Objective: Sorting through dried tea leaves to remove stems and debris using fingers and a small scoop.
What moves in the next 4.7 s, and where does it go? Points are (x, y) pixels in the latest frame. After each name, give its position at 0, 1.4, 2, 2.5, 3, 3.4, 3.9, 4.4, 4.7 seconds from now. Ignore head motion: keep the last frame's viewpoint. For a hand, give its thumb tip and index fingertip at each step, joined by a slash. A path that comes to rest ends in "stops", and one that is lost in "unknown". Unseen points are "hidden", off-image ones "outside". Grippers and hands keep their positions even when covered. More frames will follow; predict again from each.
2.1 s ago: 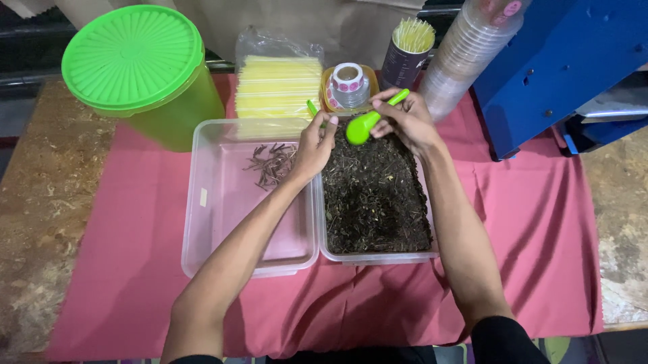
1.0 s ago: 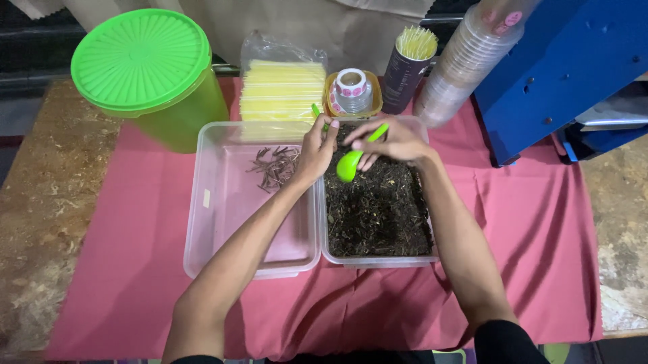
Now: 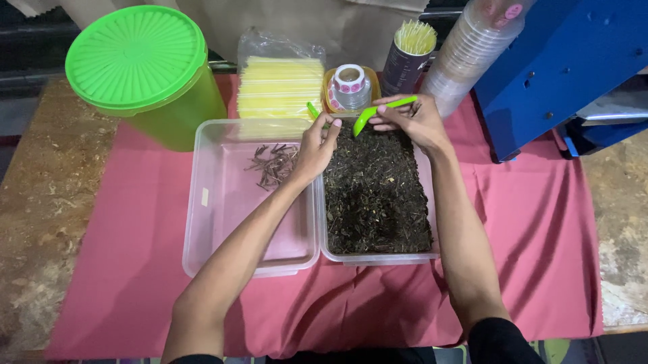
green plastic scoop: (375, 111) (394, 116) (361, 143) (355, 157) (374, 132) (388, 116) (372, 118) stops
left hand: (338, 123)/(340, 130) (349, 138)/(348, 141) (341, 127)/(341, 131) (337, 124)/(340, 128) (344, 152)/(350, 145) (346, 147)/(352, 129) (346, 140)/(349, 135) (356, 143)/(355, 130) (352, 141)/(354, 138)
right hand: (375, 110)/(372, 104) (393, 100)/(397, 110) (363, 136)/(371, 142) (352, 153)/(352, 161) (374, 120)/(370, 126) (393, 96)/(392, 103) (376, 108)/(370, 111) stops

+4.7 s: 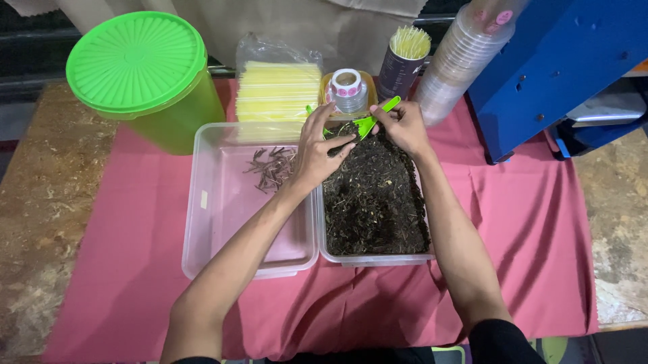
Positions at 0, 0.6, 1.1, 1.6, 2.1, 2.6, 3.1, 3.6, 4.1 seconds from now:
green plastic scoop: (371, 120) (373, 119) (376, 114) (375, 113) (378, 108) (374, 125) (373, 125) stops
left hand: (350, 144)/(351, 140) (346, 136)/(343, 134) (348, 135)/(347, 133) (341, 140)/(346, 136) (340, 139)/(346, 128) (335, 138)/(338, 133) stops
right hand: (374, 108)/(368, 112) (380, 107)/(375, 113) (379, 103)/(376, 104) (381, 104)/(377, 103) (382, 100)/(380, 98) (378, 111)/(383, 119) (378, 111)/(384, 122) (375, 111)/(380, 122) (375, 110)/(378, 121)

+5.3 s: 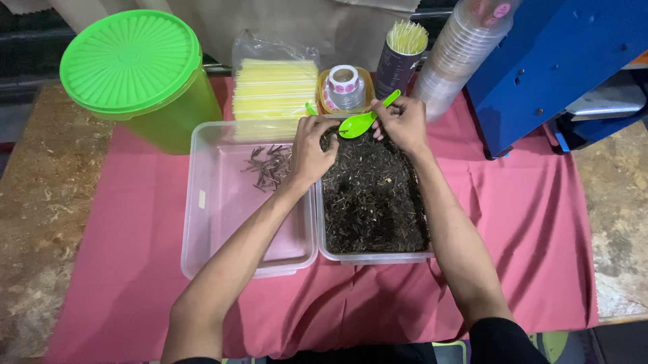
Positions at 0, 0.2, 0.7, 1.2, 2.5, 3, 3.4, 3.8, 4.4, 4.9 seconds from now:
left hand: (333, 138)/(337, 127) (334, 138)/(337, 131) (335, 138)/(338, 127) (337, 134)/(337, 131) (344, 144)/(345, 132) (345, 144)/(346, 137) (347, 145)/(347, 139) (347, 143)/(347, 141) (339, 138)/(339, 136) (337, 138)/(338, 134)

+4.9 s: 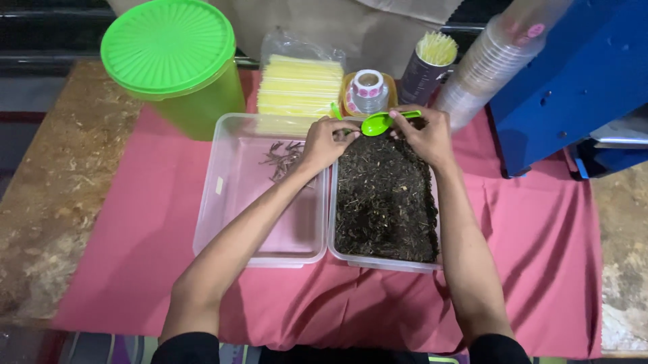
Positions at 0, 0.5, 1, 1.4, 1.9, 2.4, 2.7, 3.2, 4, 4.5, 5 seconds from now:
green plastic scoop: (388, 119) (387, 118) (387, 119) (393, 119) (408, 119) (398, 117) (396, 109) (404, 111) (387, 116) (379, 117) (391, 116)
small dried tea stem: (358, 132) (300, 166) hidden hidden hidden hidden hidden hidden hidden hidden hidden
left hand: (357, 140)/(358, 135) (299, 165)/(300, 165) (275, 188)/(277, 185) (296, 187)/(288, 189) (341, 138)/(335, 136) (341, 141)/(327, 145) (342, 138)/(330, 143) (343, 141)/(330, 144) (356, 131)/(356, 132) (354, 129)/(354, 133) (355, 130)/(359, 132)
right hand: (391, 116)/(389, 109) (394, 113)/(392, 108) (389, 115)/(390, 110) (399, 109)/(396, 110) (419, 102)/(418, 115) (408, 104)/(406, 109) (404, 94)/(404, 100) (408, 94)/(414, 102) (381, 116)/(380, 118) (375, 120)/(373, 116) (388, 111)/(391, 117)

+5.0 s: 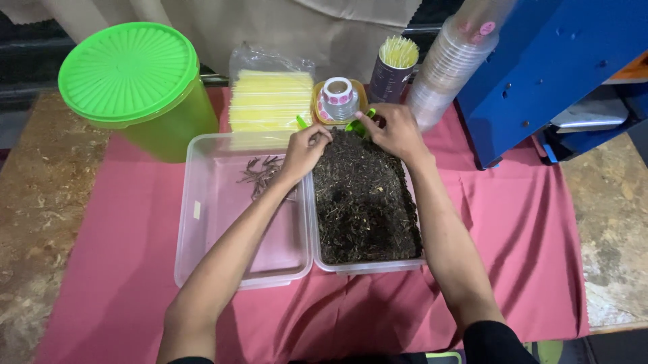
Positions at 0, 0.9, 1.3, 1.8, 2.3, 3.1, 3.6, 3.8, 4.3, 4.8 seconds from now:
green plastic scoop: (360, 122) (371, 116) (354, 127) (355, 124) (362, 125) (363, 130) (362, 131) (361, 132) (358, 135) (355, 135)
left hand: (328, 139)/(332, 140) (333, 145)/(335, 146) (330, 142)/(332, 146) (320, 139)/(320, 138) (325, 149)/(323, 150) (330, 149)/(329, 148) (339, 153)/(340, 145) (339, 151)/(339, 146) (339, 152)/(344, 149) (340, 154)/(344, 151)
right hand: (357, 118)/(360, 123) (368, 121)/(369, 123) (350, 130)/(350, 131) (357, 118)/(359, 121) (362, 116)/(364, 120) (362, 118)/(365, 124) (361, 116)/(364, 126) (361, 116)/(364, 125) (359, 121)/(361, 130) (357, 120)/(361, 130)

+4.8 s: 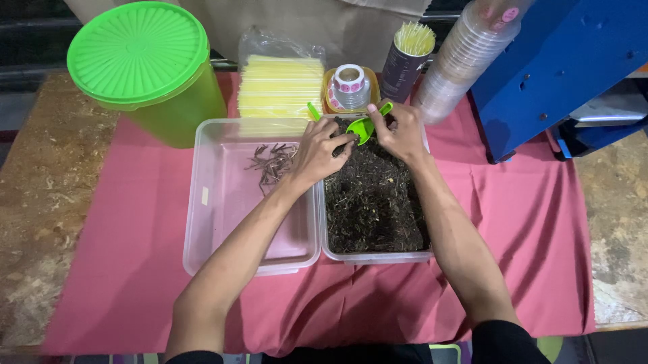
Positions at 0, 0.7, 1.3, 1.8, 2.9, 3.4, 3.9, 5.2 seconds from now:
green plastic scoop: (369, 123) (372, 122) (376, 118) (402, 99) (377, 134) (407, 100) (389, 129) (371, 126)
left hand: (351, 142)/(356, 140) (343, 145)/(350, 137) (343, 147)/(341, 140) (346, 138)/(344, 137) (348, 133)/(345, 134) (344, 133)/(341, 134) (344, 134)/(345, 132) (355, 140)/(355, 138)
right hand: (371, 107)/(374, 118) (374, 104)/(376, 115) (380, 99)/(385, 114) (399, 102)/(405, 104) (368, 119)/(377, 130) (402, 102)/(405, 104) (389, 103)/(391, 121) (373, 107)/(381, 119)

